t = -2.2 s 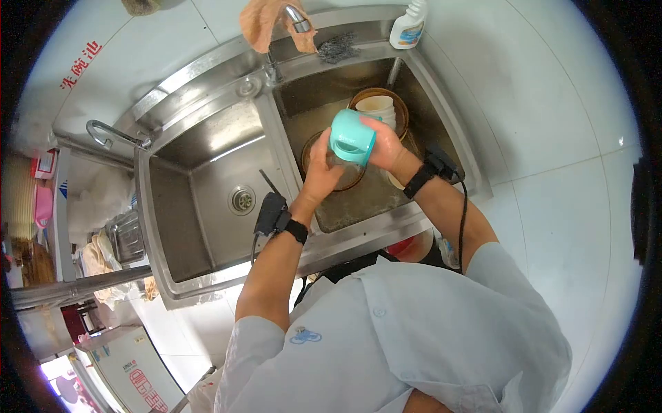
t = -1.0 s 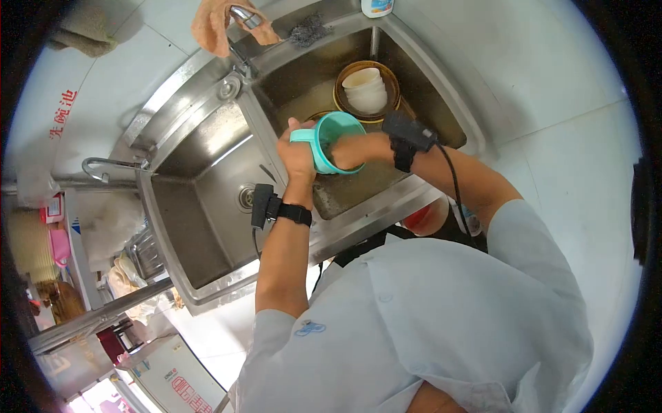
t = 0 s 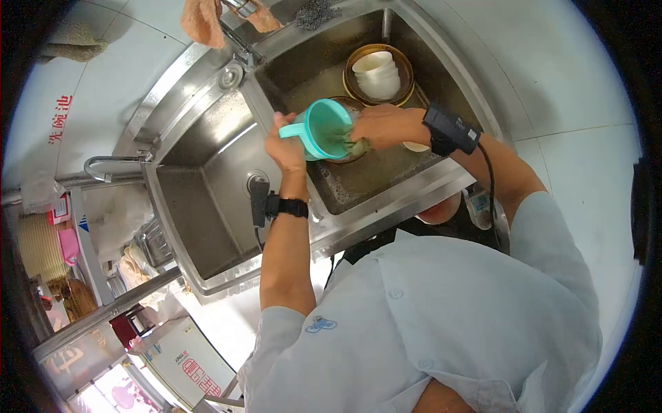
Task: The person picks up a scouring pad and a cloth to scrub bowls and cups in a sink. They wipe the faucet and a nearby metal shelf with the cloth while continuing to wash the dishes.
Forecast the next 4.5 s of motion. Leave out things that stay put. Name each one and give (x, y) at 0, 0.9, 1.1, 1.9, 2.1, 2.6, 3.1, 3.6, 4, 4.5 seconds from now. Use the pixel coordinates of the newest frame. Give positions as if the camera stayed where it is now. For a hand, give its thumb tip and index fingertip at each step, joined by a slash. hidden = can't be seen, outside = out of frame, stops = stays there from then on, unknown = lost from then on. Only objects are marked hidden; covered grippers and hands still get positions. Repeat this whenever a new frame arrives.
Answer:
turquoise plastic mug: (324, 129) (326, 112) (332, 107) (330, 105) (338, 124) (335, 107) (325, 99) (328, 126) (316, 125) (364, 146)
green dishcloth: (346, 142) (369, 118) (349, 111) (319, 124) (335, 86) (367, 125) (353, 131) (348, 94) (326, 108) (366, 102)
left hand: (280, 115)/(294, 118) (316, 131)/(311, 119) (326, 127)/(322, 115) (310, 132)/(317, 120) (325, 140)/(325, 127) (346, 131)/(347, 126) (302, 108)/(314, 99) (318, 118)/(320, 111) (293, 106)/(313, 107) (329, 121)/(348, 132)
right hand: (375, 140)/(366, 140) (382, 123)/(371, 115) (356, 122)/(349, 104) (321, 142)/(316, 125) (338, 96)/(337, 80) (357, 95)/(345, 85) (359, 110)/(353, 98) (361, 92)/(349, 81) (340, 146)/(328, 133) (346, 103)/(345, 108)

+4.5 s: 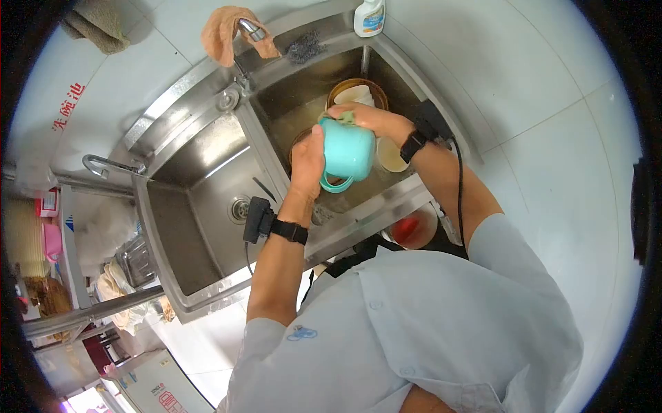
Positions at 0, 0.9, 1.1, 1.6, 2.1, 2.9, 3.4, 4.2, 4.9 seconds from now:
turquoise plastic mug: (346, 151) (322, 111) (311, 108) (318, 112) (312, 122) (301, 130) (304, 165) (244, 144) (230, 248)
green dishcloth: (348, 118) (351, 116) (331, 122) (343, 130) (345, 123) (342, 127) (297, 154) (320, 167) (364, 162)
left hand: (318, 128)/(333, 141) (295, 119)/(306, 111) (297, 111)/(305, 105) (284, 118)/(301, 111) (282, 115)/(298, 115) (273, 133)/(285, 126) (267, 139)/(289, 137) (216, 149)/(228, 143) (237, 218)/(233, 215)
right hand: (332, 117)/(330, 123) (328, 127)/(354, 90) (318, 118)/(347, 92) (340, 121)/(344, 81) (331, 97)/(323, 88) (341, 117)/(339, 97) (290, 144)/(279, 129) (330, 148)/(330, 150) (359, 155)/(362, 151)

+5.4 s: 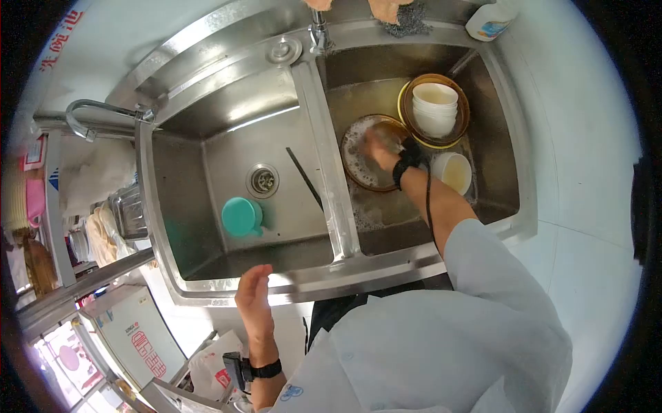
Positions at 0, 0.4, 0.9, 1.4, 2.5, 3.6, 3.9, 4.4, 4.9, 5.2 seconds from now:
green dishcloth: (365, 153) hidden hidden hidden (420, 181) (437, 177) (428, 170) (405, 156) (390, 140) (416, 184)
large amber bowl: (376, 153) (378, 157) (380, 158) (380, 159) (387, 164) (407, 177) (399, 163) (383, 156) (386, 164) (395, 169)
left hand: (267, 276)/(266, 266) (263, 255)/(265, 248) (271, 252)/(274, 245) (280, 260)/(281, 252) (399, 205)/(395, 196) (414, 185)/(407, 182) (399, 159)/(398, 161) (381, 150)/(382, 149) (380, 156)/(382, 159) (398, 162)/(393, 161)
right hand: (364, 151)/(366, 140) (389, 164)/(385, 156) (418, 170)/(408, 161) (352, 153)/(349, 148) (410, 171)/(411, 170) (434, 150)/(427, 159) (410, 181)/(409, 172) (420, 165)/(412, 152) (387, 131)/(379, 138) (405, 151)/(391, 162)

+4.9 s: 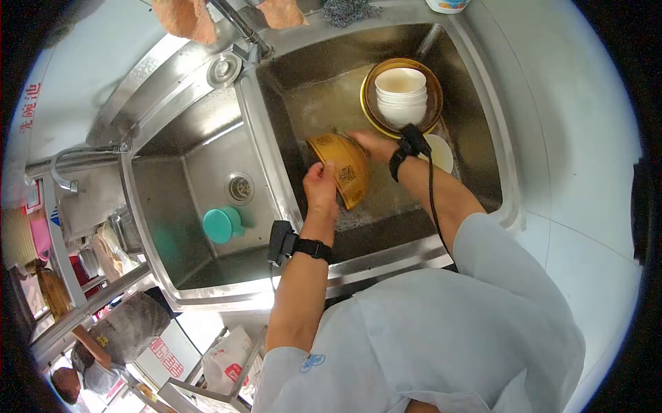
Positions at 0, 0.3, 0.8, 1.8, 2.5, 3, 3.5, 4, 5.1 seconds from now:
green dishcloth: (350, 138) (378, 183) hidden hidden hidden hidden hidden hidden hidden
large amber bowl: (340, 167) (353, 170) (358, 188) (360, 150) (196, 178) stops
white bowl: (435, 155) (435, 155) (435, 155) (435, 155) (435, 155) (435, 155) (435, 155) (428, 160) (332, 184)
white bowl: hidden hidden hidden hidden hidden hidden hidden (407, 168) (304, 219)
left hand: (333, 161)/(337, 162) (354, 163)/(350, 163) (362, 205)/(363, 200) (196, 279)/(195, 273) (177, 301)/(176, 297) (185, 329)/(184, 326) (184, 293)/(183, 286) (212, 285)/(211, 279) (224, 274)/(225, 269)
right hand: (344, 130)/(339, 138) (362, 150)/(351, 163) (390, 182)/(384, 171) (399, 132)/(384, 95) (220, 196)/(221, 183) (210, 190)/(219, 186) (380, 174)/(383, 169) (435, 156)/(437, 149) (355, 146)/(355, 132)

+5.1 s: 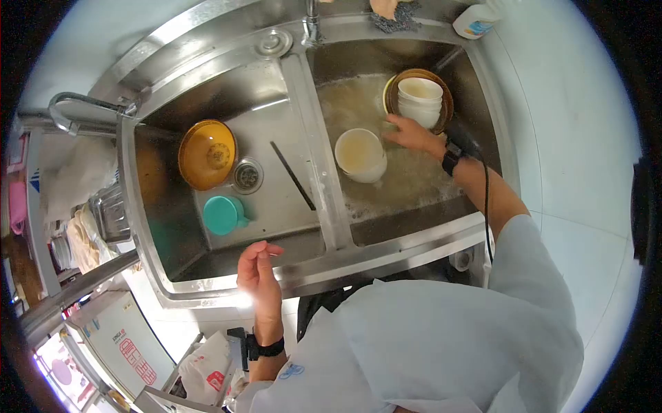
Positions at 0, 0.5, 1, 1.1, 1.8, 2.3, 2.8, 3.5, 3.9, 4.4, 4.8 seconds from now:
white bowl: (360, 153) (360, 153) (360, 153) (360, 153) (386, 139) (400, 133) (395, 126) (401, 134) (400, 141) (403, 152) (414, 150)
left hand: (262, 252)/(263, 245) (248, 275)/(245, 264) (282, 238)/(285, 228) (304, 222)/(307, 212) (366, 156)/(363, 154) (371, 165)/(367, 147) (374, 156)/(366, 144) (378, 160)/(364, 140) (393, 173)/(386, 158) (398, 177)/(400, 174) (405, 186)/(405, 183)
right hand: (384, 138)/(383, 126) (366, 132)/(359, 124) (374, 165)/(370, 161) (372, 162)/(367, 158) (405, 135)/(408, 126) (418, 133)/(412, 120) (402, 137)/(399, 124) (417, 155)/(410, 149) (433, 154)/(428, 144) (428, 156)/(425, 139) (434, 153)/(414, 148)

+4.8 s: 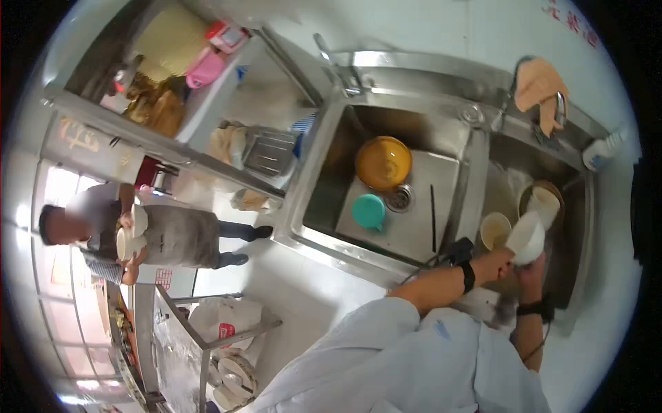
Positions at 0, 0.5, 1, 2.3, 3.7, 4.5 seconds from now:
green dishcloth: hidden (523, 259) (501, 282) hidden hidden hidden
white bowl: (526, 237) (503, 214) (412, 222) hidden hidden hidden
left hand: (513, 256)/(513, 255) (483, 209)/(476, 200) (405, 223)/(403, 221) (384, 341)/(392, 337) outside outside
right hand: (540, 240)/(529, 232) (523, 257)/(529, 246) (505, 283)/(507, 275) (500, 288)/(503, 284) outside outside

